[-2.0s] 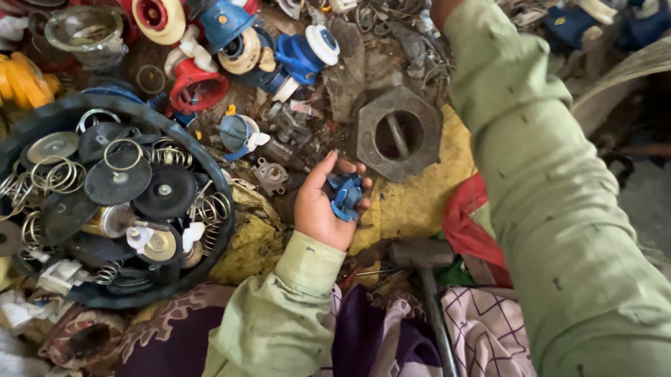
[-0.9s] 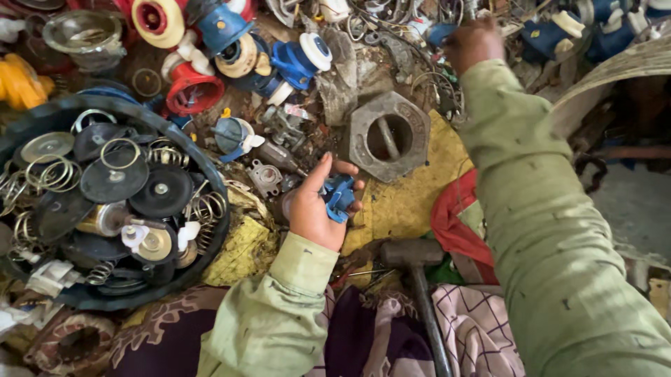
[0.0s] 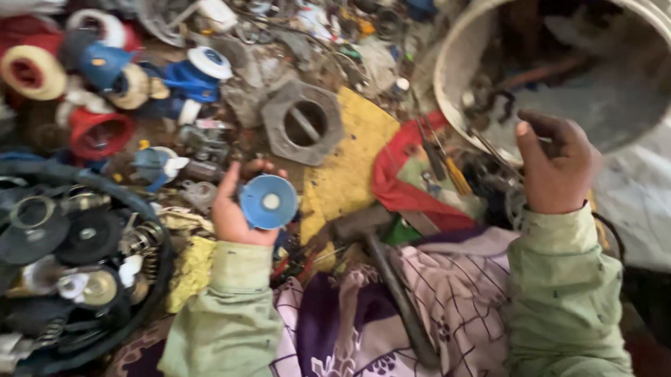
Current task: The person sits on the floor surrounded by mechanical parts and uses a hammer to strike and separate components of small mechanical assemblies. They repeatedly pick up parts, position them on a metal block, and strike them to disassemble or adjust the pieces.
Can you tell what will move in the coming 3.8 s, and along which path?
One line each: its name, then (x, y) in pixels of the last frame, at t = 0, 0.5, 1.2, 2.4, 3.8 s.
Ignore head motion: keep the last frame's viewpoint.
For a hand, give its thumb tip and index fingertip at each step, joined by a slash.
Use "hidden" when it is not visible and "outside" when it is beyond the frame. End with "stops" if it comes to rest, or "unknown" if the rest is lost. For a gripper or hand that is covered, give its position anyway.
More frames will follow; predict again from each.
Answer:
bunch of broken blue plastic pieces: (247, 191) hidden hidden (267, 190) (269, 191)
round blue cap with white centre: (269, 202) (268, 203) (290, 206) (292, 202) (294, 201)
left hand: (233, 166)/(255, 168) (229, 166)/(253, 168) (246, 165)/(277, 164) (259, 166)/(277, 174) (261, 166)/(279, 174)
right hand: (513, 126)/(519, 117) (392, 45)/(393, 44) (342, 87)/(339, 91) (349, 26)/(351, 23) outside

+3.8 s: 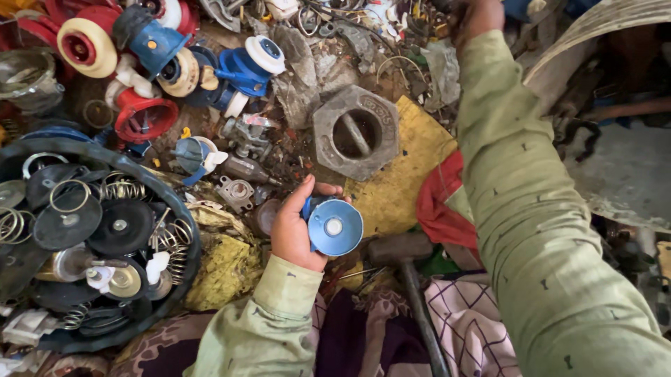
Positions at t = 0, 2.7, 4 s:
right hand: outside (394, 27)/(386, 18) (387, 32)/(398, 21)

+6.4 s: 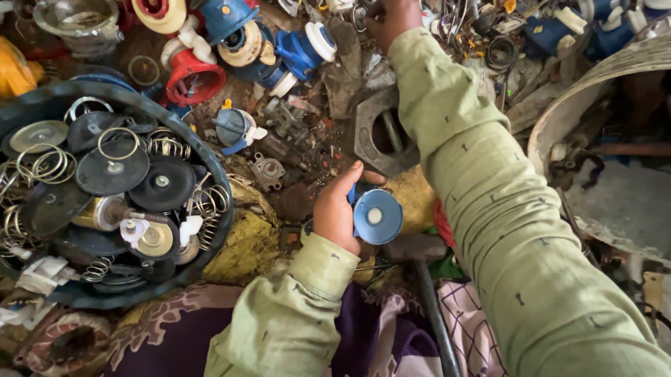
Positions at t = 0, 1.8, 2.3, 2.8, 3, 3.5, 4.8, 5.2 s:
right hand: (359, 16)/(366, 7) (525, 330)/(511, 311) (513, 330)/(506, 304) (482, 255)/(461, 246) (446, 240)/(442, 233) (426, 259)/(423, 250) (471, 206)/(463, 208) (466, 209)/(459, 213)

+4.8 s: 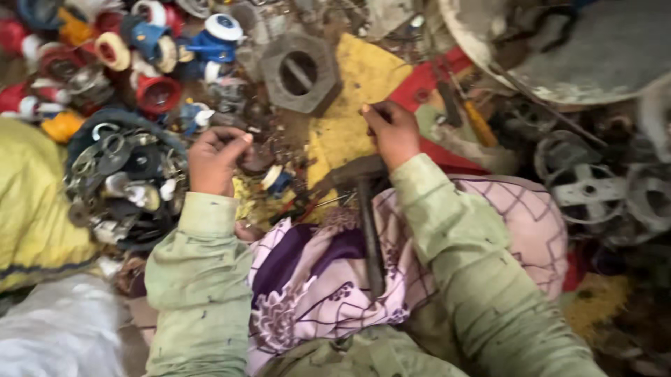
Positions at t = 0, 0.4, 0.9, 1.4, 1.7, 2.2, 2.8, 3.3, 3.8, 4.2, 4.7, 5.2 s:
dark blue valve with cream ring: (277, 180) (281, 177) (281, 139) (334, 139) (363, 132) (361, 134) (359, 135) (359, 136) (358, 137) (354, 140) stops
smoky translucent cup-shaped valve: (257, 157) (257, 157) (257, 157) (257, 157) (257, 157) (257, 157) (252, 159) (221, 119) (234, 75) stops
left hand: (248, 140)/(243, 136) (281, 194)/(264, 175) (274, 150)/(269, 139) (310, 159)/(306, 139) (273, 147)/(273, 137) (235, 141)/(226, 134) (263, 162)/(236, 152) (192, 123)/(223, 131) (213, 107)/(182, 108) (202, 102)/(168, 113) (202, 97)/(192, 104) (206, 94)/(192, 104)
right hand: (364, 112)/(365, 118) (358, 116)/(360, 124) (347, 130)/(350, 135) (358, 117)/(340, 134) (373, 105)/(357, 116) (368, 107)/(352, 122) (367, 109)/(353, 123) (364, 110)/(356, 122) (367, 106)/(361, 113) (361, 107)/(355, 115) (359, 109)/(351, 117) (359, 111)/(354, 122)

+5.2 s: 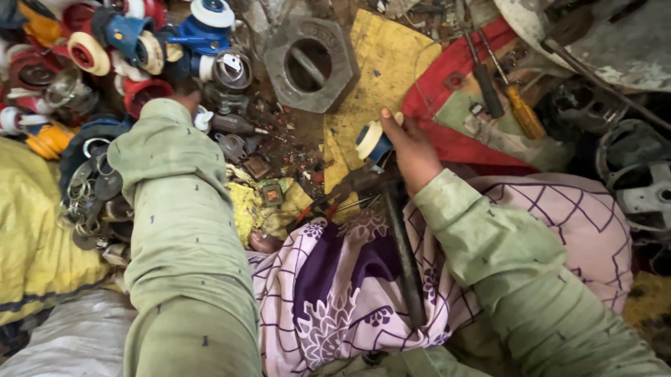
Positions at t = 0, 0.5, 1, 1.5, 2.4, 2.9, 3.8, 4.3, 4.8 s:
small blue plastic shards: hidden hidden hidden hidden hidden hidden (119, 174) outside hidden
left hand: (202, 92)/(188, 104) (203, 96)/(186, 107) (199, 103)/(185, 102) (195, 90)/(172, 110) (195, 85)/(174, 93) (193, 83)/(176, 97) (92, 193)/(106, 170) outside outside
right hand: (388, 113)/(379, 123) (389, 113)/(379, 125) (387, 114)/(380, 129) (383, 116)/(380, 132) (379, 120)/(380, 138) (379, 120)/(380, 134) (385, 116)/(379, 125) (391, 114)/(387, 120) (390, 111)/(386, 119)

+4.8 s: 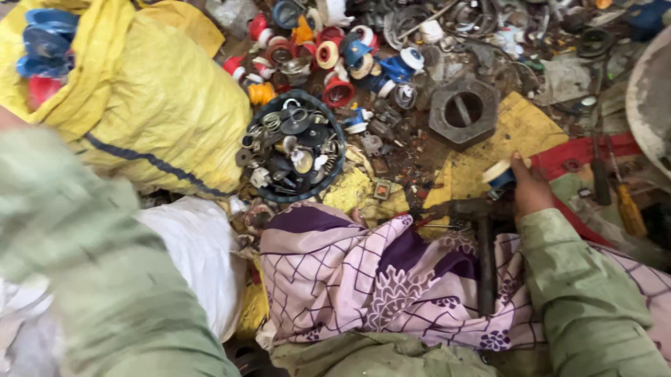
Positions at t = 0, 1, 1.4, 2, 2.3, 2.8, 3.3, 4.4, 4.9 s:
dark blue valve with cream ring: (500, 176) (456, 182) (450, 183) (452, 188) (452, 185) (452, 181) (453, 183) (454, 186) (462, 169)
left hand: (8, 67)/outside (443, 170)/(449, 170) (431, 164)/(449, 167) (456, 179)/(460, 174) (469, 185)/(463, 167) (465, 178)/(453, 154) (458, 175)/(454, 158) (479, 204)/(463, 155) (472, 180)/(461, 143)
right hand: (520, 154)/(508, 164) (500, 161)/(463, 172) (492, 164)/(473, 172) (469, 176)/(474, 190) (478, 172)/(475, 192) (471, 174)/(470, 188) (472, 173)/(473, 190) (475, 175)/(466, 186) (487, 170)/(481, 177)

